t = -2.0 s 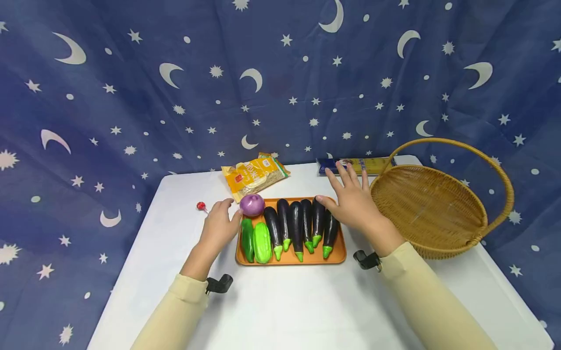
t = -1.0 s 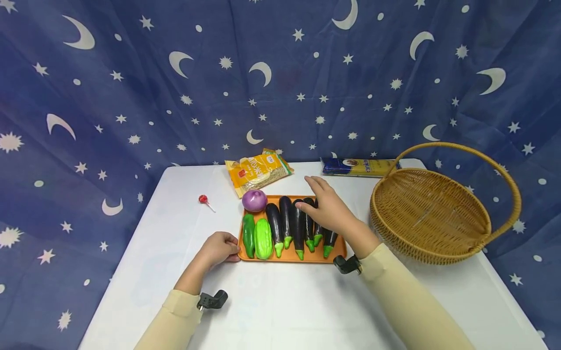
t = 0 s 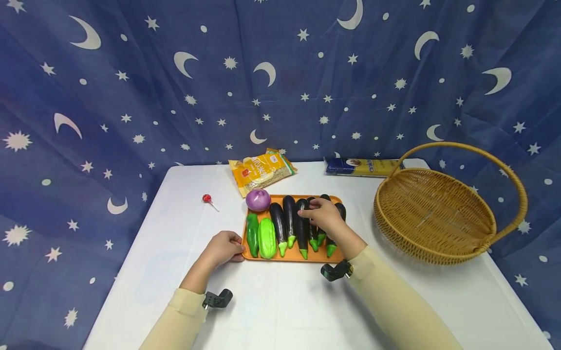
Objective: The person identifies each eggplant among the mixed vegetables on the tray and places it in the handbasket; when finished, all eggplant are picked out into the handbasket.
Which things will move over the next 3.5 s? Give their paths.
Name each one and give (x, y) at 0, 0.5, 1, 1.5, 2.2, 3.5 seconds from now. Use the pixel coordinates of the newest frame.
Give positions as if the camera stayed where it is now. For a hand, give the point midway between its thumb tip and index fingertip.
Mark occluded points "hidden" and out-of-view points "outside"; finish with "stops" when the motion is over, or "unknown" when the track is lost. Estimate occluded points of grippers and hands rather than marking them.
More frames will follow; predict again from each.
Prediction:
dark purple eggplant: (302, 227) (299, 227) (300, 226) (302, 219) (328, 204) (429, 194)
right hand: (304, 206) (297, 209) (300, 208) (301, 202) (330, 184) (429, 177)

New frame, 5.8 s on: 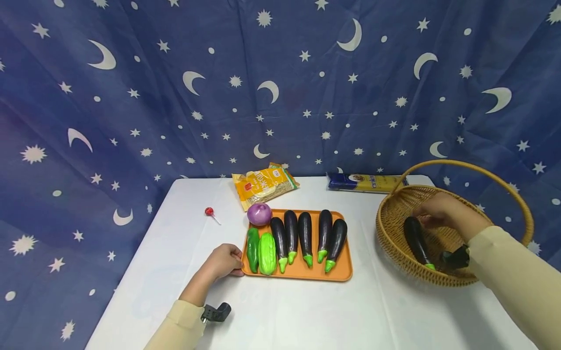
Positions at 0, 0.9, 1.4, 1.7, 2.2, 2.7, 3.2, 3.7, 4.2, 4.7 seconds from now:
dark purple eggplant: (337, 242) (337, 242) (337, 242) (337, 242) (338, 243) (335, 243) (336, 243) (334, 226) (355, 209) (389, 202)
right hand: (414, 213) (366, 189) (348, 208) (343, 223) (343, 231) (336, 234) (338, 232) (336, 216) (355, 198) (390, 190)

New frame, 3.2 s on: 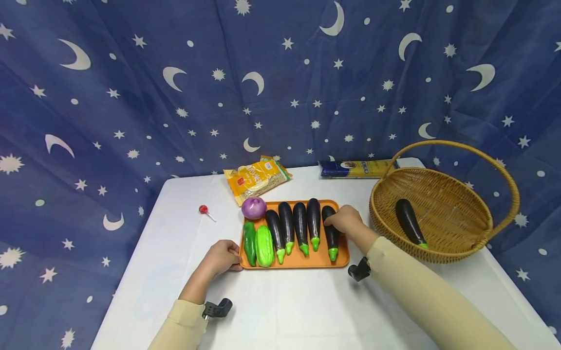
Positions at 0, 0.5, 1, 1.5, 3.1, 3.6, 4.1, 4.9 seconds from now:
dark purple eggplant: (331, 231) (327, 215) (347, 197) (380, 188) hidden hidden (393, 208) (393, 208)
right hand: (332, 220) (330, 205) (347, 186) (380, 176) unknown

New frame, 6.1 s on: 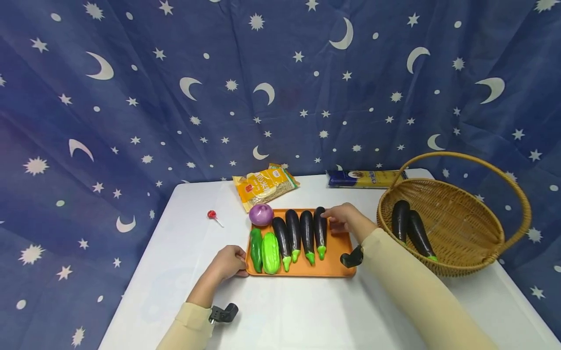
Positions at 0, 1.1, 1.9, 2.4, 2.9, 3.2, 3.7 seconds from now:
dark purple eggplant: (320, 230) (322, 230) (327, 218) (338, 209) (358, 204) (371, 204) (394, 206)
right hand: (326, 215) (324, 219) (330, 207) (339, 198) (358, 192) (370, 192) (394, 191)

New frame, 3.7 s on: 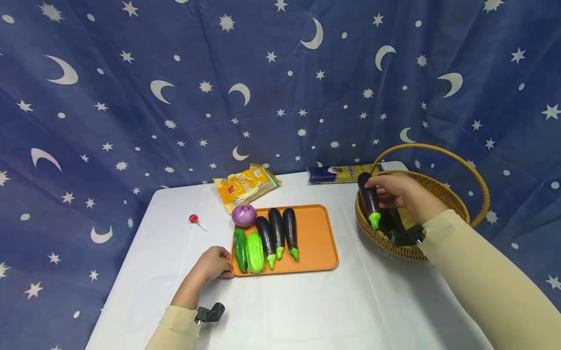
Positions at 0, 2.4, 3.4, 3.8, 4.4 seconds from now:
dark purple eggplant: (369, 198) hidden (386, 212) stops

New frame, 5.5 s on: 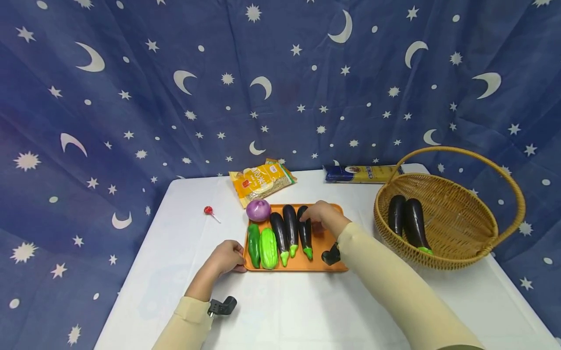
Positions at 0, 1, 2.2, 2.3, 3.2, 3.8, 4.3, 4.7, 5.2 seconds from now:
dark purple eggplant: (305, 230) (307, 225) (332, 197) (339, 195) (389, 195) (413, 201) (421, 210) (419, 213) (406, 216)
right hand: (306, 218) (309, 216) (332, 187) (339, 185) (389, 187) (409, 193) (418, 203) (415, 207) (418, 198)

